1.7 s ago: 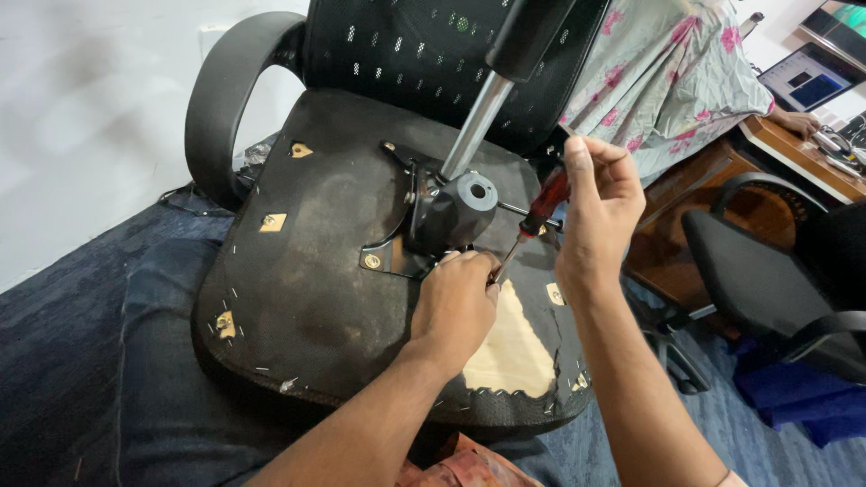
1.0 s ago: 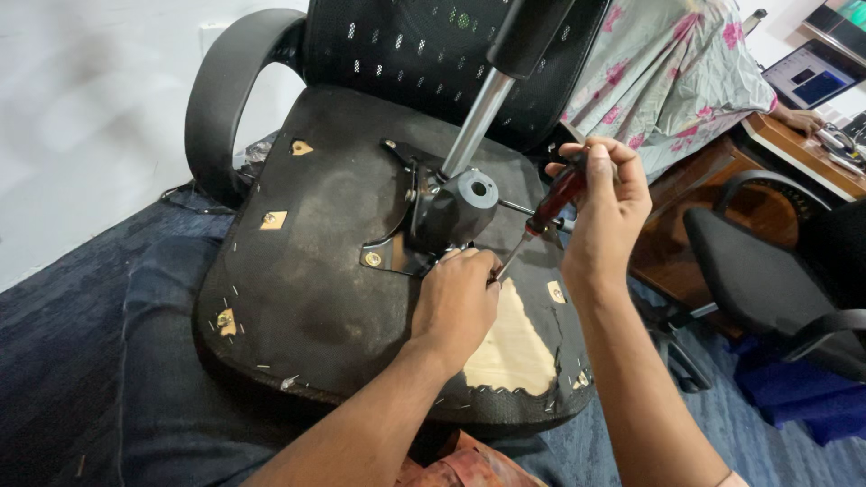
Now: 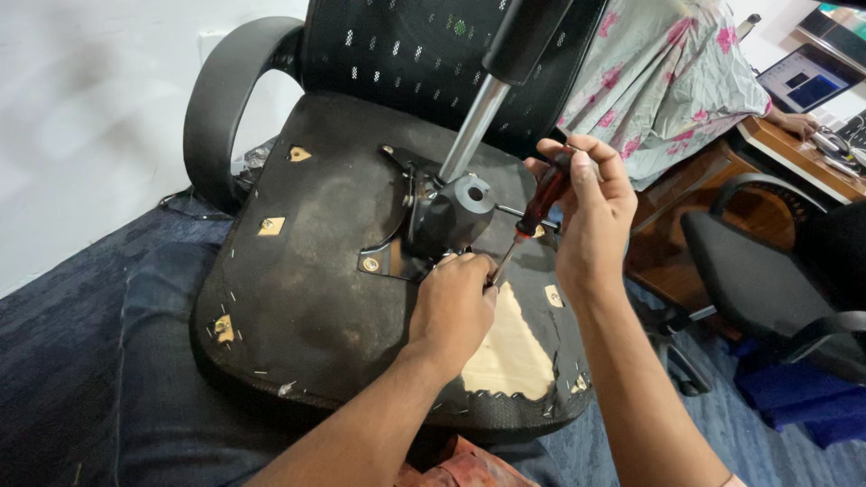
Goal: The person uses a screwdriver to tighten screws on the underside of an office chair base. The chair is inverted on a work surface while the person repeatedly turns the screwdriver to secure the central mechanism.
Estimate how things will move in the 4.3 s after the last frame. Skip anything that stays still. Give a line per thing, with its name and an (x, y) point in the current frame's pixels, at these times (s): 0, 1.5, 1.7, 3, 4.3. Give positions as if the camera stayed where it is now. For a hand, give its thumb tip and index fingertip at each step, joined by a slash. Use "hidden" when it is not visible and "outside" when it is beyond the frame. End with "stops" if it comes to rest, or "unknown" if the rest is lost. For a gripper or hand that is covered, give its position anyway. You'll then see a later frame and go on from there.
right hand: (579, 158)/(571, 145) (565, 151)/(574, 152) (573, 151)/(569, 152) (586, 159)/(580, 152) (561, 159)/(566, 159)

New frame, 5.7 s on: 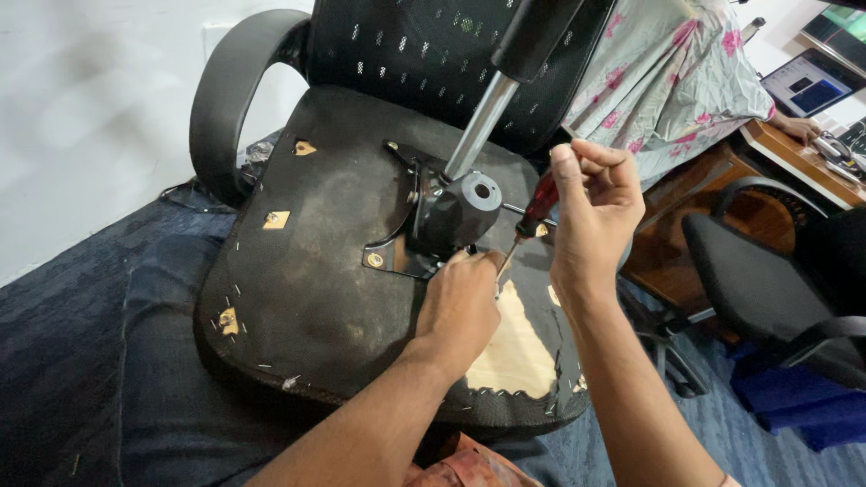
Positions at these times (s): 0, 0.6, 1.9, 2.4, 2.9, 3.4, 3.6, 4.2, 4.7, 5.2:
right hand: (567, 151)/(576, 149) (581, 154)/(585, 150) (584, 152)/(582, 150) (578, 151)/(576, 148) (587, 156)/(580, 152) (586, 154)/(575, 145) (573, 148)/(589, 150) (582, 155)/(585, 149) (576, 156)/(577, 146) (578, 149)/(587, 152)

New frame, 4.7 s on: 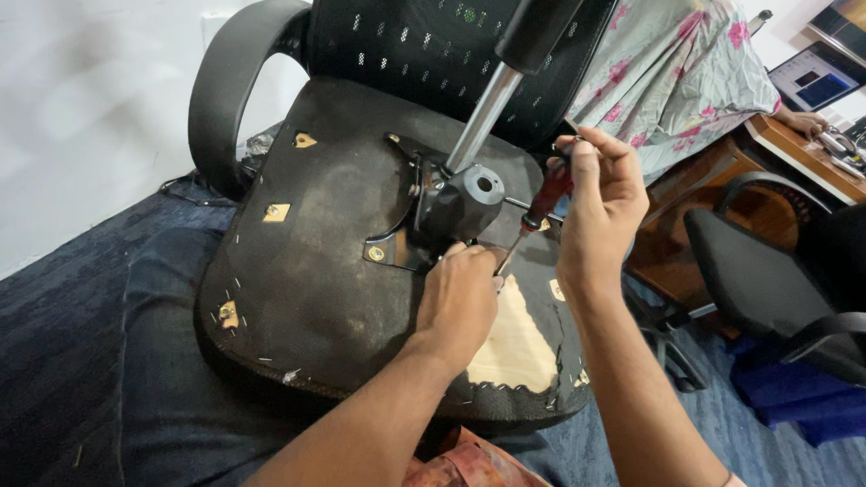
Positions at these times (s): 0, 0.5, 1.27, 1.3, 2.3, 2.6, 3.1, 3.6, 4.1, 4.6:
right hand: (581, 151)/(582, 141) (582, 145)/(591, 148) (590, 152)/(590, 141) (589, 154)/(593, 142) (573, 145)/(587, 146) (586, 155)/(587, 148) (580, 148)/(593, 146) (583, 142)/(597, 149) (566, 141)/(584, 144) (568, 146)/(588, 148)

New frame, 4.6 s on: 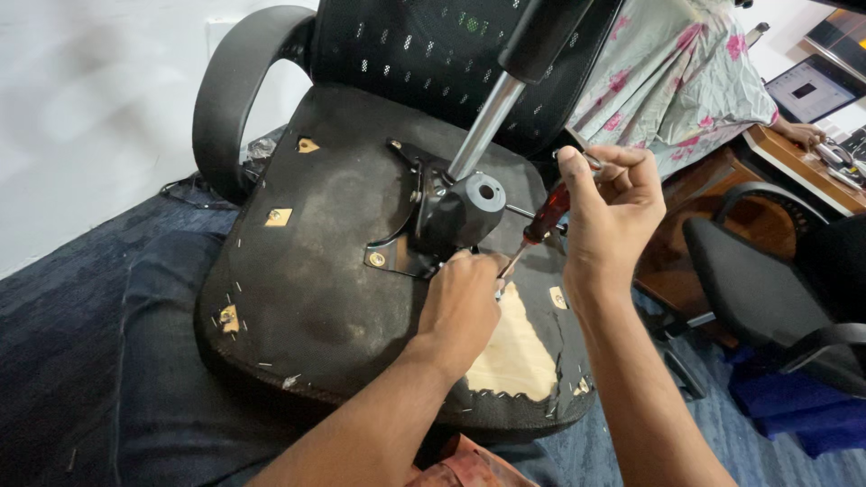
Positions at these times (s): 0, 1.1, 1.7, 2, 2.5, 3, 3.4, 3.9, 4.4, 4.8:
right hand: (572, 153)/(591, 156) (549, 150)/(577, 159) (566, 153)/(592, 153) (579, 164)/(592, 151) (558, 163)/(589, 155) (561, 169)/(587, 149) (562, 175)/(599, 153) (553, 175)/(590, 150) stops

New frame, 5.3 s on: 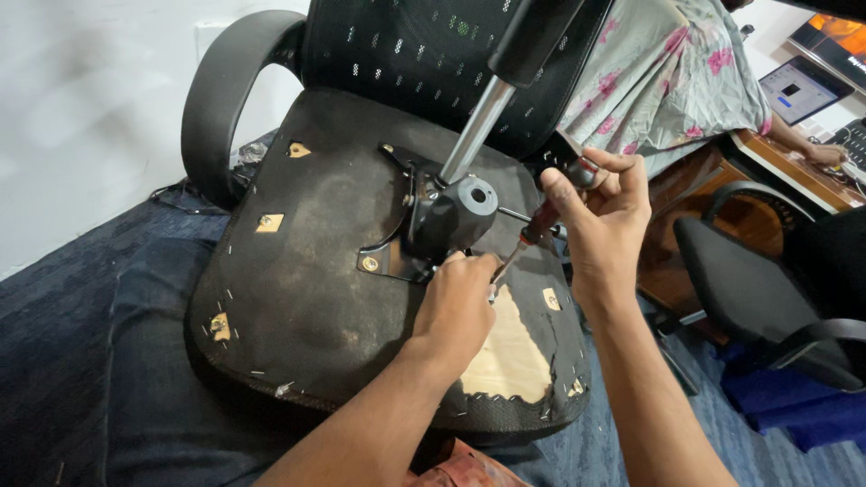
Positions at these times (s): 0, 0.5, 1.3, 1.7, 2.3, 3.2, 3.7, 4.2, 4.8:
red-handled screwdriver: (540, 223) (542, 220) (544, 225) (540, 224) (543, 221) (540, 224) (545, 223) (476, 219) (428, 205)
left hand: (481, 289)/(490, 276) (487, 288)/(496, 276) (478, 288)/(492, 277) (483, 291)/(497, 275) (481, 289)/(490, 273) (498, 287)/(496, 272) (481, 289)/(492, 267) (409, 288)/(423, 275) (369, 272)/(378, 260)
right hand: (551, 173)/(582, 153) (563, 175)/(589, 156) (560, 174)/(591, 160) (547, 172)/(580, 153) (585, 166)/(588, 161) (580, 165)/(585, 162) (581, 160)/(599, 158) (529, 155)/(548, 145) (486, 155)/(495, 140)

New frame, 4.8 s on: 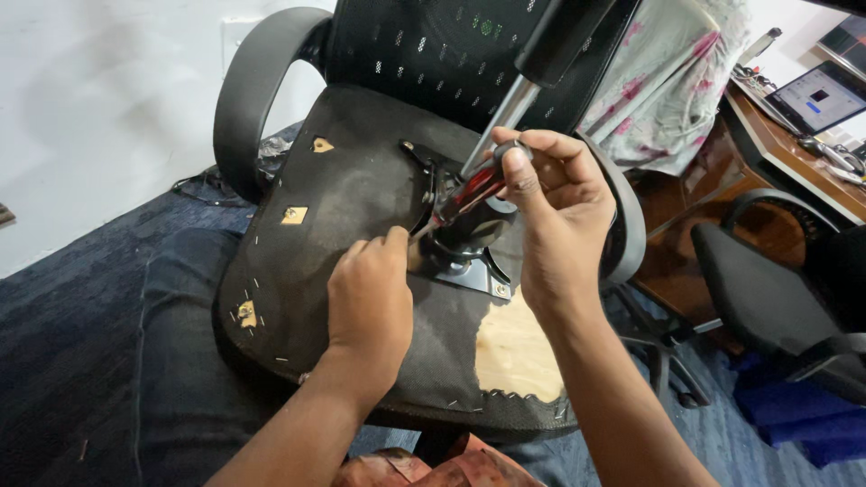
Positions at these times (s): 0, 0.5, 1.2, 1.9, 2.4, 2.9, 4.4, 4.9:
right hand: (516, 154)/(525, 139) (507, 146)/(511, 135) (489, 136)/(499, 126) (495, 135)/(493, 125) (512, 143)/(504, 132) (502, 136)/(504, 129) (520, 137)/(508, 127) (506, 136)/(505, 128)

